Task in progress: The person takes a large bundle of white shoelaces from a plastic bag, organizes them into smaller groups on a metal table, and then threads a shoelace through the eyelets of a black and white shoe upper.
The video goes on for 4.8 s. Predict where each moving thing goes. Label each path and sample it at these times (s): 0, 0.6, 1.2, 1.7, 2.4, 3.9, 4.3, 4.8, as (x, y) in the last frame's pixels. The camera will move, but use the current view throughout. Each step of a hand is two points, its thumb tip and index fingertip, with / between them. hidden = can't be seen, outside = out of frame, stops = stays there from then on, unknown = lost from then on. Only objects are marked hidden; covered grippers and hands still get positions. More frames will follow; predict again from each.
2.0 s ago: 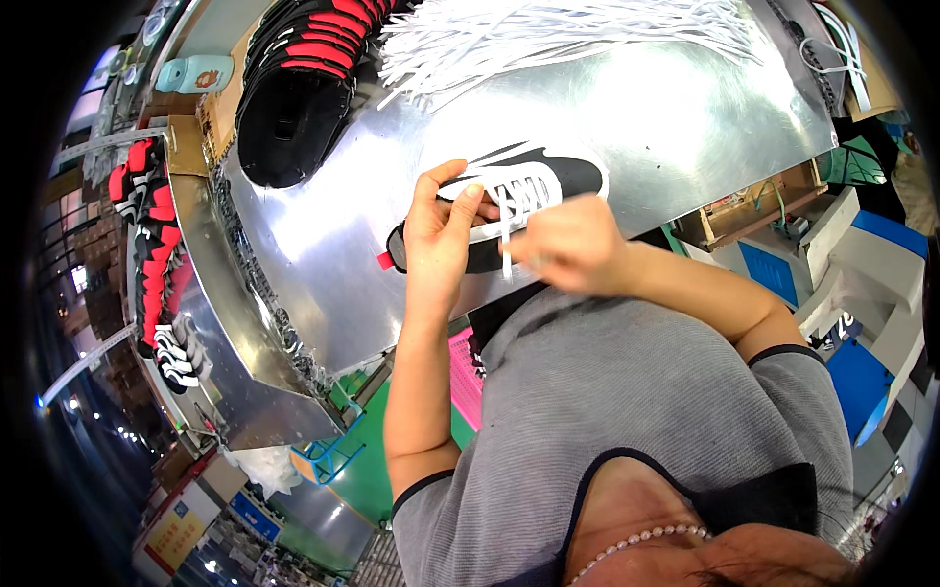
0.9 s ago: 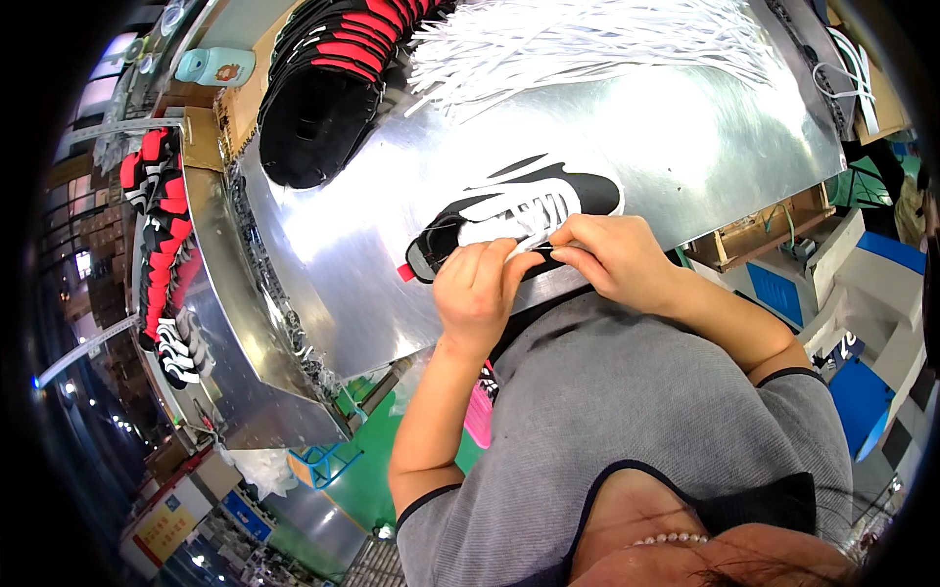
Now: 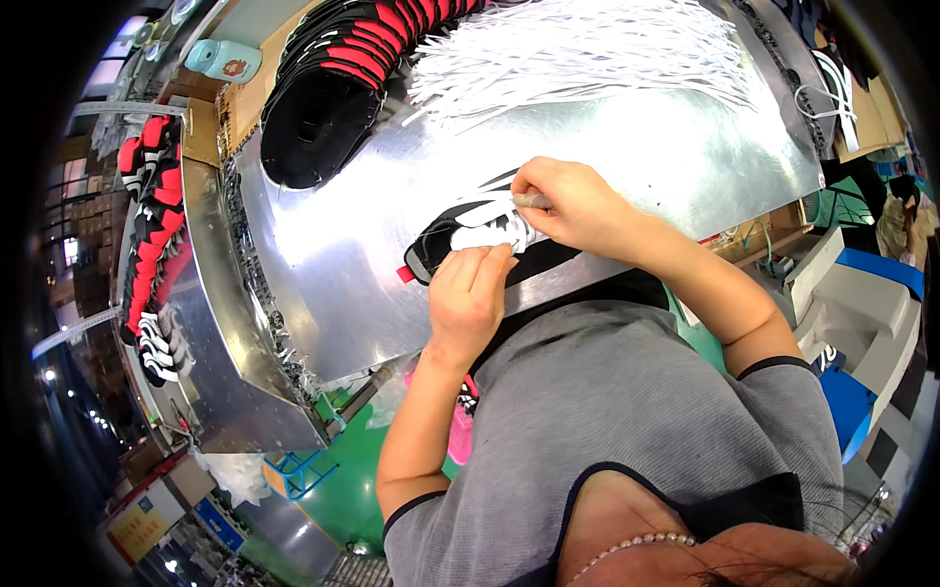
black and white shoe upper: (507, 238) (504, 242) (502, 241) (503, 239) (295, 255) (236, 215) stops
white shoelace: (511, 226) (509, 226) (521, 234) (505, 222) (345, 254) (245, 216) stops
white shoelace: hidden hidden hidden hidden hidden (530, 271) (510, 250) (503, 249)
small lacing awl: (533, 201) (527, 204) (546, 203) (538, 233) hidden (505, 201) (516, 189) (512, 206)
left hand: (510, 260)/(507, 248) (479, 234)/(481, 221) (489, 265)/(493, 230) (459, 251)/(455, 236) (297, 276)/(261, 247) (424, 232)/(409, 231) (450, 198)/(474, 196) (464, 204)/(462, 189)
right hand: (526, 207)/(524, 197) (520, 210)/(521, 199) (538, 222)/(536, 208) (539, 246)/(533, 235) (474, 179)/(458, 167) (478, 213)/(477, 218) (484, 195)/(488, 183) (484, 219)/(497, 191)

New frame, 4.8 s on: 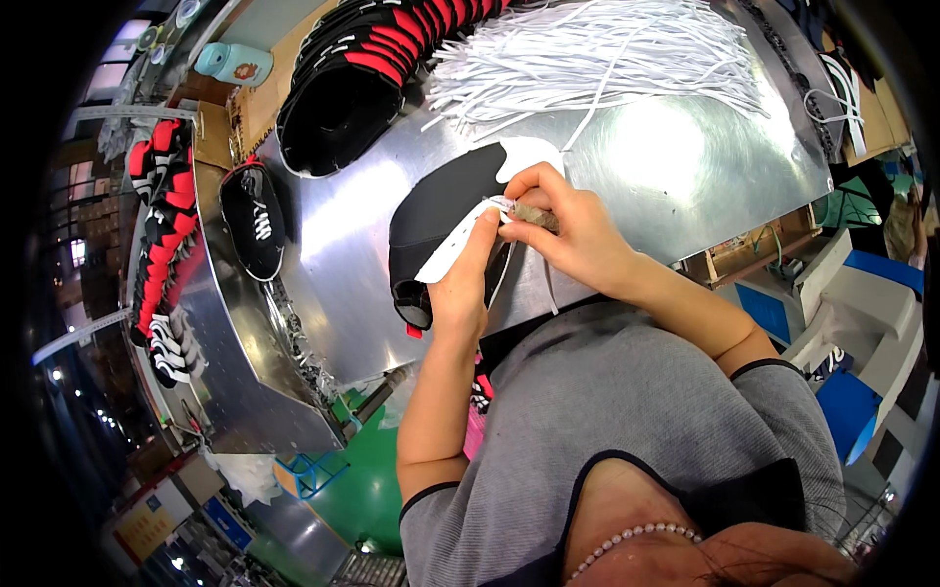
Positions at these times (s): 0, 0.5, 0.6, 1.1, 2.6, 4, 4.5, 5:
black and white shoe upper: (463, 223) (459, 241) (476, 261) (460, 217) (496, 221) (493, 219) (491, 207) (492, 216)
white shoelace: (526, 257) (528, 261) (538, 286) (513, 266) (589, 262) (518, 240) (544, 279) (546, 267)
small lacing awl: (535, 216) (523, 210) (529, 200) (561, 151) (628, 265) hidden (597, 162) (597, 178)
left hand: (488, 213)/(485, 198) (499, 223)/(497, 208) (513, 229)/(506, 210) (458, 207)/(458, 198) (498, 248)/(490, 232) (529, 238)/(532, 221) (515, 254)/(520, 237) (501, 237)/(503, 235)
right hand: (508, 228)/(520, 200) (528, 213)/(530, 203) (520, 214)/(527, 202) (519, 179)/(520, 148) (605, 283)/(599, 270) (545, 237)/(550, 224) (572, 180)/(579, 153) (565, 197)/(574, 168)

